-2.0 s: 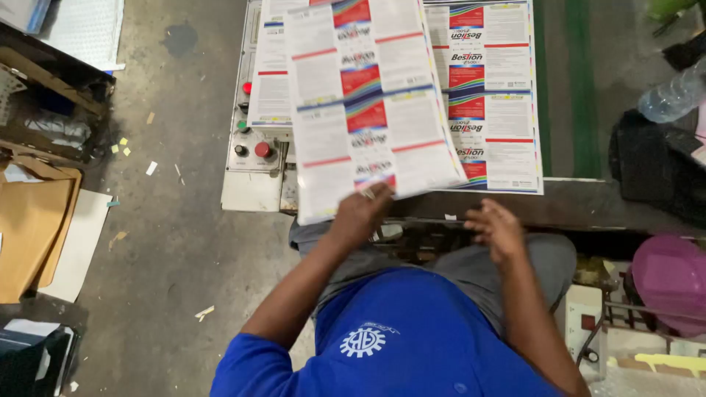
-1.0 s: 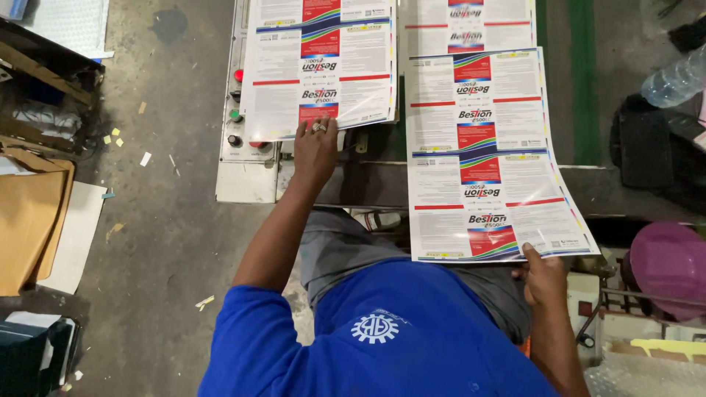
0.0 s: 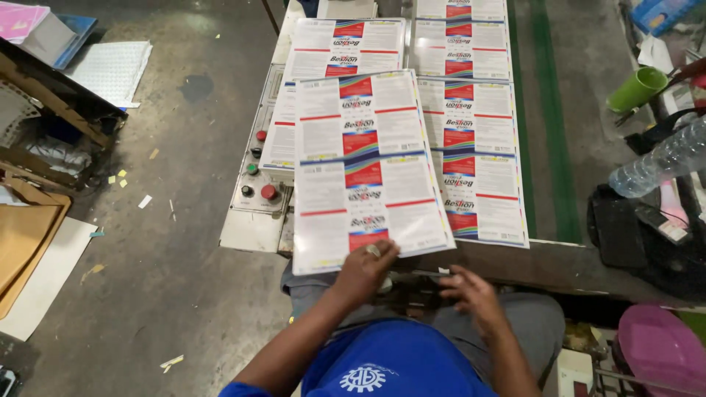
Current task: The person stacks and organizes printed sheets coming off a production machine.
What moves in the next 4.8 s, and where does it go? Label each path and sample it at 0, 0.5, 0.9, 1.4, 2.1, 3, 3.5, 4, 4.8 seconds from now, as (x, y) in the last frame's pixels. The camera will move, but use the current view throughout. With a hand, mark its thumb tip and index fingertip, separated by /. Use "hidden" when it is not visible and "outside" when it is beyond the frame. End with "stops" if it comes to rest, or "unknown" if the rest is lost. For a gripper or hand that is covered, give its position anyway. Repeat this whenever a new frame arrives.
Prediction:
printed Bestion label sheet: (363, 160) (402, 180) (454, 199) (452, 191) (429, 60) (429, 60) (429, 60) hidden hidden
printed Bestion label sheet: (340, 64) (340, 64) (340, 64) (336, 106) (370, 169) (456, 216) (427, 184) (428, 134) (436, 52)
printed Bestion label sheet: hidden hidden hidden hidden (319, 71) (312, 100) (300, 99) (301, 98) (312, 96)
left hand: (384, 264)/(393, 248) (369, 201)/(372, 186) (348, 187)/(337, 160) (337, 198)/(338, 196) (409, 269)/(414, 253) (326, 192)/(324, 177) (315, 181)/(314, 181) (323, 189)/(321, 186) (340, 219)/(338, 211)
right hand: (458, 277)/(452, 268) (486, 269)/(485, 261) (521, 303)/(520, 297) (497, 289)/(495, 280) (438, 272)/(433, 257) (518, 302)/(520, 292) (477, 272)/(479, 264) (470, 210)/(474, 200) (468, 98)/(466, 97)

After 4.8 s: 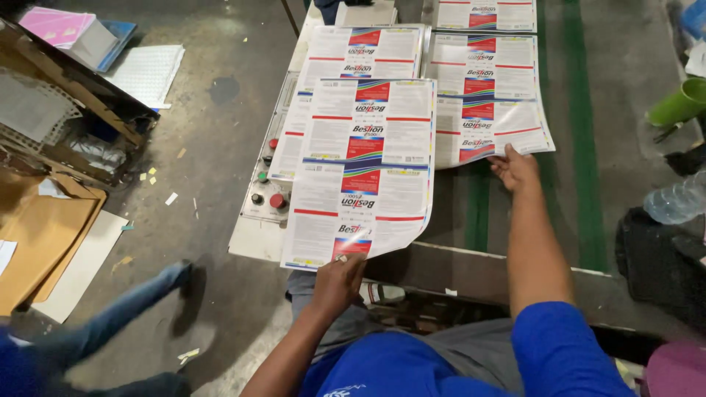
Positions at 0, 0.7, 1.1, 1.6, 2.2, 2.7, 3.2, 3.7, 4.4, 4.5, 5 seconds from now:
printed Bestion label sheet: (479, 99) (483, 84) (483, 84) hidden hidden hidden hidden hidden hidden hidden hidden
printed Bestion label sheet: (362, 165) (443, 193) (472, 217) (469, 153) (492, 136) (492, 136) hidden hidden hidden hidden hidden
printed Bestion label sheet: (355, 66) (355, 66) (355, 66) (343, 135) (400, 199) (493, 226) (474, 186) (462, 170) (462, 170) (462, 170) hidden
printed Bestion label sheet: hidden hidden hidden hidden (341, 170) (341, 170) (353, 174) (360, 225) (483, 239) (478, 246) (468, 188)
left hand: (364, 266)/(363, 257) (423, 279)/(429, 258) (349, 227)/(335, 194) (337, 219)/(333, 205) (421, 288)/(427, 270) (358, 213)/(343, 182) (338, 208)/(339, 210) (385, 252)/(397, 238) (361, 209)/(342, 173) (351, 203)/(341, 177) (339, 198)/(339, 197)
right hand: (506, 145)/(503, 144) (477, 280)/(472, 273) (509, 291)/(504, 286) (497, 207)/(494, 203) (436, 276)/(427, 271) (529, 312)/(527, 307) (496, 241)/(493, 234) (444, 266)/(441, 253) (527, 319)/(526, 313) (523, 321)/(522, 316) (492, 240)/(492, 234)

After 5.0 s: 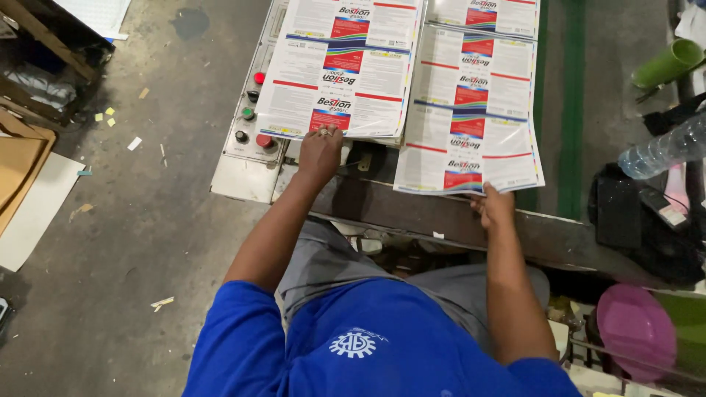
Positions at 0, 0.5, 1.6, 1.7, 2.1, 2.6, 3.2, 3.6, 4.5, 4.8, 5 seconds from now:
printed Bestion label sheet: (469, 111) (472, 45) (472, 45) (472, 45) (472, 45) (472, 45) hidden hidden hidden hidden hidden
printed Bestion label sheet: (346, 45) (386, 96) (462, 138) (463, 124) (466, 105) (472, 49) outside outside hidden hidden hidden
printed Bestion label sheet: hidden (296, 37) (344, 43) (342, 45) (341, 39) (343, 16) (409, 43) (480, 84) outside stops
printed Bestion label sheet: hidden hidden hidden hidden hidden hidden (336, 2) (336, 2) (343, 24) (404, 80) (436, 105)
left hand: (334, 140)/(334, 139) (416, 205)/(416, 189) (336, 143)/(338, 142) (336, 142)/(337, 139) (337, 147)/(337, 143) (334, 147)/(336, 139) (415, 214)/(418, 190) (358, 142)/(350, 122) (337, 124)/(341, 118) (417, 199)/(423, 181) (406, 177)/(406, 156)
right hand: (485, 183)/(486, 177) (445, 212)/(438, 202) (483, 219)/(481, 215) (480, 199)/(480, 194) (482, 182)/(480, 178) (479, 122)/(478, 120) (427, 200)/(419, 197) (497, 220)/(492, 216) (469, 164)/(468, 162) (430, 193)/(422, 189) (468, 209)/(472, 199)

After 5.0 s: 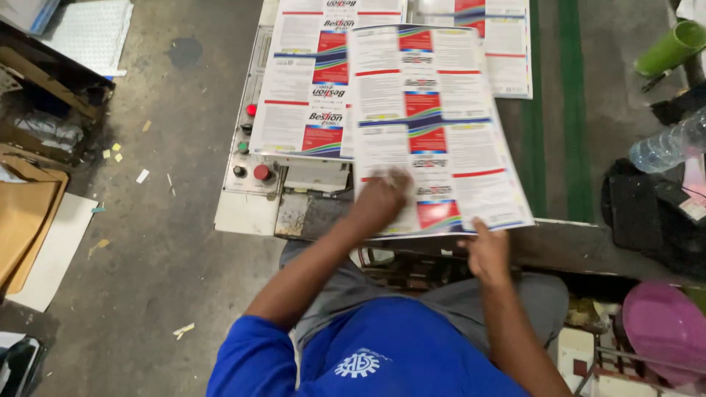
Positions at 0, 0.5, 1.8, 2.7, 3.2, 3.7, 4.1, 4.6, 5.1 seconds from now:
printed Bestion label sheet: (426, 124) (467, 145) (473, 30) hidden hidden hidden hidden hidden hidden
printed Bestion label sheet: (329, 57) (329, 63) (457, 138) (461, 119) (474, 71) hidden hidden hidden hidden
printed Bestion label sheet: hidden hidden (340, 53) (336, 72) (388, 128) (461, 143) (444, 144) (458, 111) (492, 67)
printed Bestion label sheet: hidden hidden hidden hidden (295, 66) (295, 66) (306, 76) (354, 96) (421, 136)
left hand: (405, 196)/(403, 174) (343, 167)/(331, 139) (374, 167)/(362, 138) (333, 163)/(334, 160) (427, 241)/(431, 219) (334, 145)/(310, 113) (315, 134)/(312, 140) (361, 194)/(359, 181) (422, 219)/(424, 194)
right hand: (474, 219)/(478, 208) (513, 227)/(514, 219) (506, 235)/(505, 226) (476, 196)/(474, 193) (446, 225)/(441, 215) (521, 241)/(520, 231) (492, 230)/(491, 223) (491, 187)/(487, 188) (487, 236)/(488, 223)

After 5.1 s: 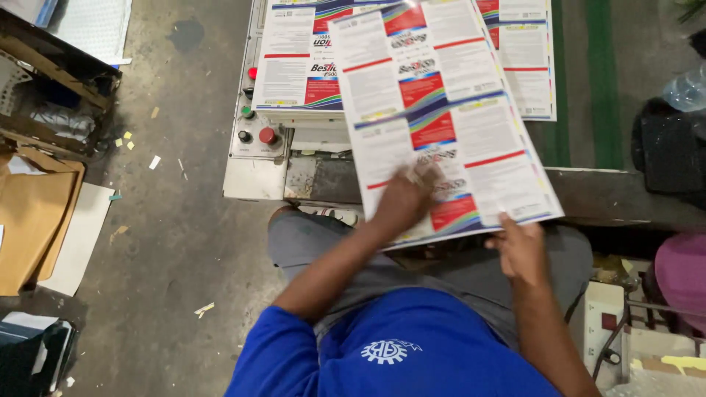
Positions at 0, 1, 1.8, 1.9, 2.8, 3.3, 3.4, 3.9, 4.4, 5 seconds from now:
printed Bestion label sheet: (427, 112) (477, 107) (474, 33) (474, 33) (474, 33) hidden hidden hidden hidden hidden
printed Bestion label sheet: (309, 20) (340, 47) (397, 126) (422, 127) (474, 144) (473, 105) (471, 97) (483, 48) (483, 48) hidden
printed Bestion label sheet: hidden hidden (324, 22) (324, 22) (338, 65) (339, 79) (339, 82) (390, 132) (489, 157) (473, 131)
printed Bestion label sheet: hidden hidden hidden hidden hidden hidden hidden (328, 47) (328, 47) (340, 70)
left hand: (433, 201)/(434, 173) (358, 143)/(358, 141) (433, 198)/(431, 177) (393, 154)/(397, 137) (341, 158)/(341, 154) (347, 174)/(347, 163) (352, 181)/(354, 165) (433, 228)/(428, 204) (349, 161)/(340, 136) (346, 163)/(346, 155)
right hand: (503, 215)/(504, 202) (529, 188)/(525, 180) (492, 210)/(487, 205) (521, 214)/(520, 207) (515, 241)/(512, 236) (508, 183)/(507, 178) (511, 183)/(508, 180) (459, 223)/(455, 216) (543, 257)/(543, 250) (509, 224)/(507, 216)

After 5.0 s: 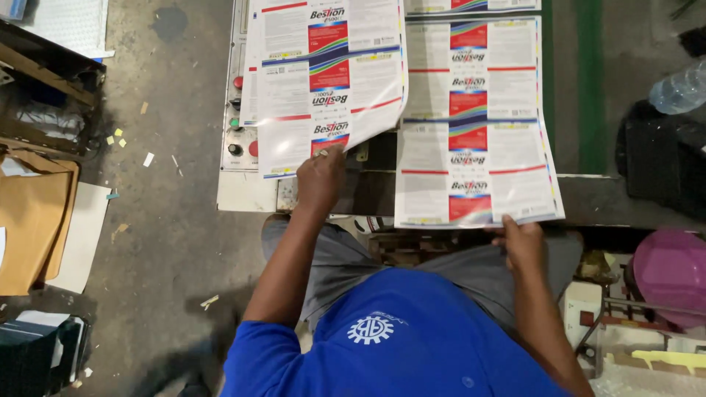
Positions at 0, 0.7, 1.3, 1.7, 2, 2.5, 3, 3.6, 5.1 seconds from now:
printed Bestion label sheet: (468, 121) (446, 32) (446, 32) (446, 32) hidden hidden hidden hidden hidden
printed Bestion label sheet: (329, 57) (375, 111) (468, 143) (465, 155) (471, 122) (498, 58) (498, 58) (498, 58) hidden
printed Bestion label sheet: hidden (279, 32) (279, 32) (311, 54) (338, 65) (382, 111) (449, 134) (477, 156) (479, 7)
printed Bestion label sheet: hidden hidden hidden hidden hidden (281, 36) (281, 36) (321, 27) (469, 142)
left hand: (340, 155)/(340, 147) (428, 220)/(431, 196) (325, 145)/(317, 122) (326, 147)/(326, 140) (346, 160)/(345, 151) (426, 223)/(429, 204) (357, 138)/(337, 106) (324, 117)/(320, 118) (357, 132)/(334, 98)
right hand: (506, 216)/(504, 208) (449, 205)/(445, 199) (535, 242)/(535, 236) (528, 256)/(526, 249) (512, 211)/(510, 204) (450, 225)/(447, 213) (515, 239)/(513, 235) (529, 260)/(526, 253) (532, 240)/(532, 234)

